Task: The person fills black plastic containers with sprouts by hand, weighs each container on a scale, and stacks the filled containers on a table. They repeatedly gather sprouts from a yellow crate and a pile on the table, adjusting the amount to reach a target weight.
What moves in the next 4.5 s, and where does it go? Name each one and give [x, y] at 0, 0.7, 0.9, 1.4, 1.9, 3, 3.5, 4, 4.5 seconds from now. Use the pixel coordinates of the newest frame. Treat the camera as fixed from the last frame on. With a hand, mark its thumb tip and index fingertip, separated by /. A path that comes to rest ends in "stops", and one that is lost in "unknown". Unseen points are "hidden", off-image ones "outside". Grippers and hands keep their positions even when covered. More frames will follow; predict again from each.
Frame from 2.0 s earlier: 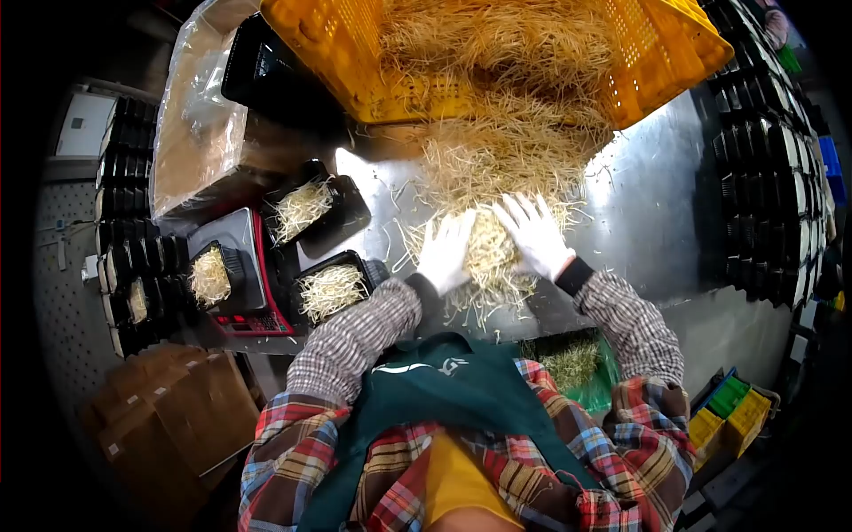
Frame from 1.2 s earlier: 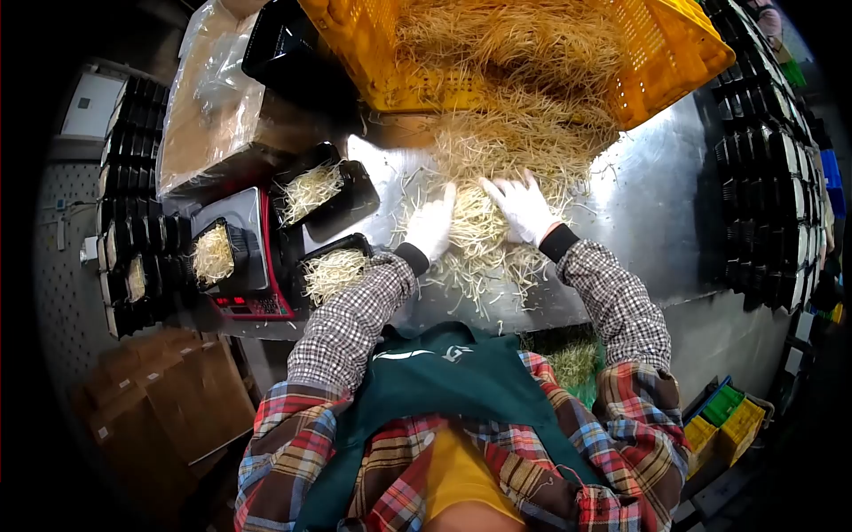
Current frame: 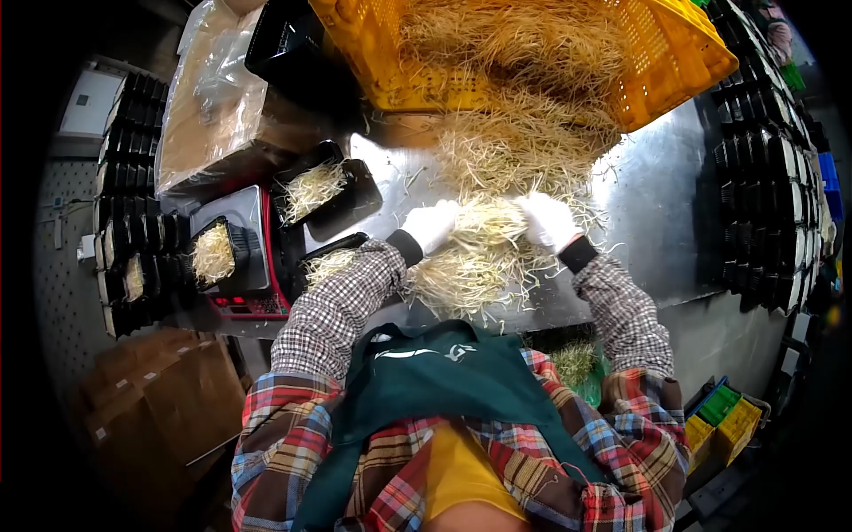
left hand: [444, 224]/[449, 213] [440, 235]/[439, 180] [437, 222]/[442, 207] [431, 248]/[427, 230] [424, 210]/[417, 189] [433, 199]/[435, 182] [430, 192]/[445, 189] [428, 308]/[431, 246] [430, 280]/[438, 255]
right hand: [534, 219]/[522, 202] [483, 221]/[482, 175] [503, 211]/[497, 204] [455, 220]/[465, 175] [484, 197]/[494, 191] [455, 209]/[451, 185] [426, 224]/[450, 178] [462, 293]/[454, 234] [516, 264]/[516, 231]

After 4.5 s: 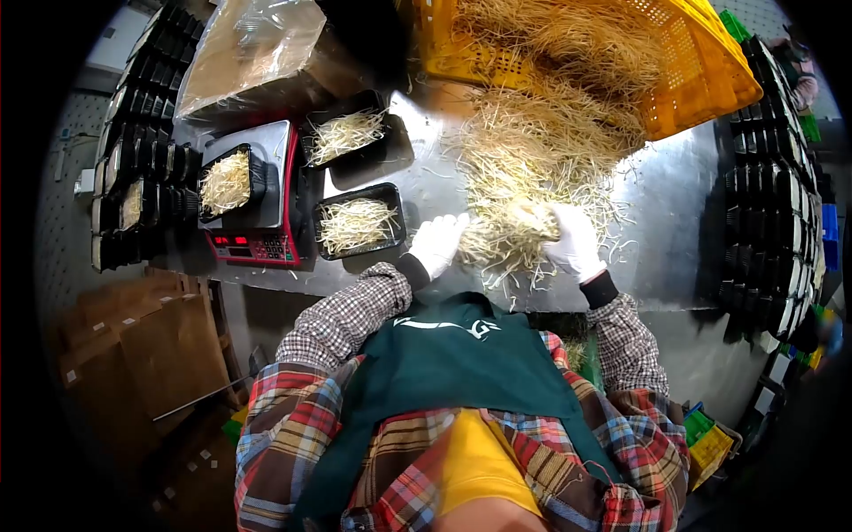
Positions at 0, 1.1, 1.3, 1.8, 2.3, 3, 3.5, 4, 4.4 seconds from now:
black plastic sprout container: [230, 182] [230, 182] [230, 182] [230, 182] [230, 182] [230, 182] [230, 182] [236, 180] [205, 185]
handful of pale sprouts: hidden hidden hidden [467, 215] [488, 173] [432, 183] [456, 163] [288, 123] [198, 183]
left hand: [452, 243]/[464, 218] [446, 241]/[454, 226] [430, 199]/[442, 177] [441, 211]/[445, 200] [428, 213]/[441, 185] [394, 284]/[390, 279] [271, 277]/[282, 273] [204, 173]/[209, 158] [197, 193]/[186, 162]
right hand: [543, 237]/[548, 203] [556, 243]/[555, 221] [500, 231]/[497, 199] [489, 215]/[486, 204] [506, 193]/[502, 176] [456, 206]/[445, 159] [463, 189]/[458, 164] [290, 149]/[293, 129] [217, 190]/[198, 163]

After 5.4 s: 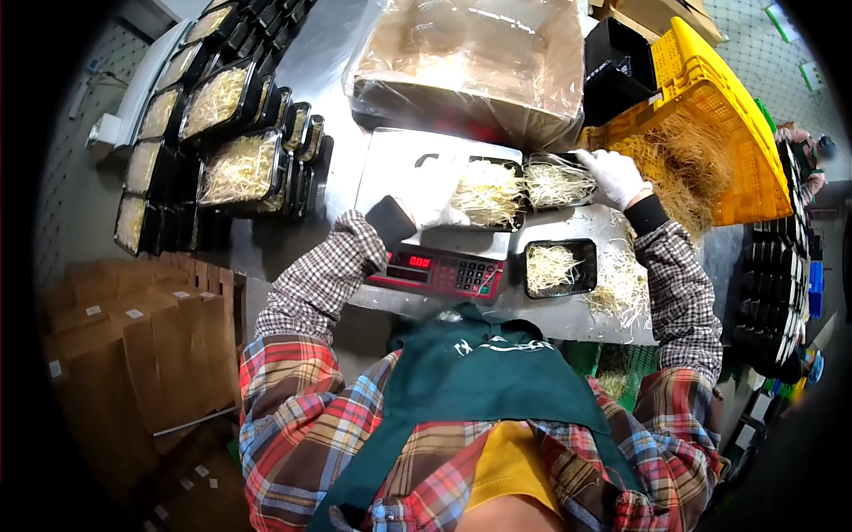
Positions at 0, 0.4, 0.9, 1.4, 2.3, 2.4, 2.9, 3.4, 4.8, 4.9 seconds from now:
left hand: [463, 221]/[466, 151] [467, 191]/[463, 154] [469, 211]/[471, 178] [462, 196]/[461, 152] [469, 192]/[471, 163] [474, 192]/[477, 167] [432, 192]/[432, 180] [460, 184]/[458, 156] [491, 216]/[500, 165] [490, 219]/[498, 166]
right hand: [596, 176]/[583, 157] [479, 201]/[477, 168] [561, 176]/[548, 167] [496, 195]/[494, 172] [531, 198]/[527, 160] [504, 205]/[498, 174] [604, 183]/[600, 159] [476, 191]/[474, 170] [520, 214]/[520, 198] [531, 203]/[531, 197]

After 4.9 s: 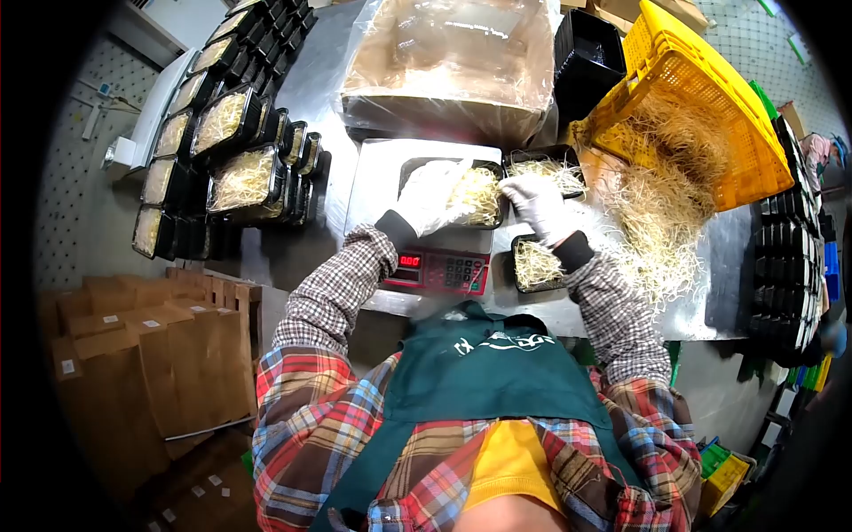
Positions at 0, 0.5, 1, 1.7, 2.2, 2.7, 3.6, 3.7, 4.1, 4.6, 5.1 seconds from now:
black plastic sprout container: [457, 194] [451, 194] [450, 194] [451, 190] [451, 190] [451, 193] [455, 200] [454, 200] [454, 198] [227, 173] [232, 169]
clear plastic lid: hidden hidden hidden hidden [364, 52] [450, 186] [457, 196] [457, 196] [451, 197] [220, 173] [226, 168]
left hand: [465, 211]/[468, 161] [384, 188]/[384, 164] [454, 194]/[451, 166] [409, 68]/[406, 66] [339, 54]/[351, 50] [430, 159]/[427, 119] [457, 185]/[448, 162] [447, 173]/[436, 152] [409, 181]/[405, 177] [195, 175]/[175, 158] [214, 171]/[198, 160]
right hand: [503, 192]/[503, 187] [574, 179]/[580, 154] [449, 183]/[449, 170] [596, 222]/[603, 205] [572, 138]/[579, 115] [495, 154]/[497, 147] [490, 186]/[501, 184] [490, 187]/[501, 184] [491, 186]/[493, 177] [248, 155]/[256, 141] [310, 168]/[309, 170]

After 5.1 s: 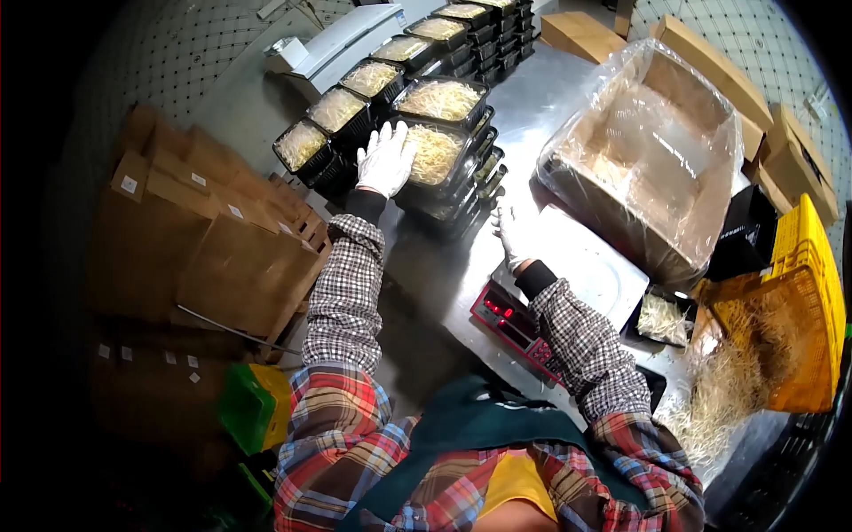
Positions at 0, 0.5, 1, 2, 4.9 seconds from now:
black plastic sprout container: [426, 154] [464, 189] [432, 169] [450, 160] [533, 27]
clear plastic lid: [426, 152] [471, 191] [465, 184] [470, 171] [527, 14]
stack of lidded sprout containers: [441, 189] [450, 201] [381, 164] [419, 166] [531, 65]
stack of lidded sprout containers: [446, 106] [461, 117] [424, 94] [462, 93] hidden
left hand: [414, 147]/[400, 124] [375, 151]/[358, 121] [423, 227]/[432, 225] [420, 81]/[417, 57] [566, 11]/[561, 19]
right hand: [498, 203]/[492, 201] [526, 175]/[520, 172] [387, 146]/[400, 98] [427, 92]/[432, 75] [580, 74]/[581, 78]

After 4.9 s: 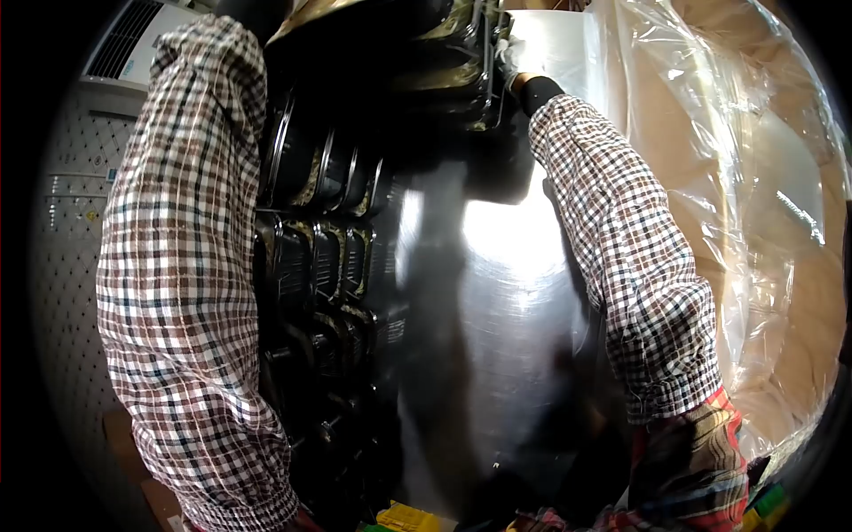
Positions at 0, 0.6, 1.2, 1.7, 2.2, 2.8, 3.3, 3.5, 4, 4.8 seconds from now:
black plastic sprout container: [359, 20] [361, 20] [362, 78] [334, 18] stops
black plastic sprout container: [760, 360] [760, 360] [760, 360] [760, 360] [696, 269] [648, 258] [705, 235] stops
clear plastic lid: [333, 8] [360, 13] [359, 76] [329, 13] stops
stack of lidded sprout containers: [406, 80] [390, 83] [394, 139] [369, 38] stops
left hand: outside outside [400, 37]/[401, 21] [571, 368]/[584, 327] [742, 309]/[733, 267] [662, 255]/[631, 221] [788, 183]/[782, 142] [787, 181]/[771, 136] [779, 184]/[773, 145] [792, 190]/[778, 141]
right hand: [494, 40]/[497, 44] [496, 56]/[495, 65] [446, 164]/[445, 167] [741, 288]/[735, 282] [777, 250]/[773, 243] [787, 216]/[802, 177] [804, 210]/[799, 172] [797, 177]/[791, 144] [795, 189]/[787, 149] [793, 193]/[783, 147]

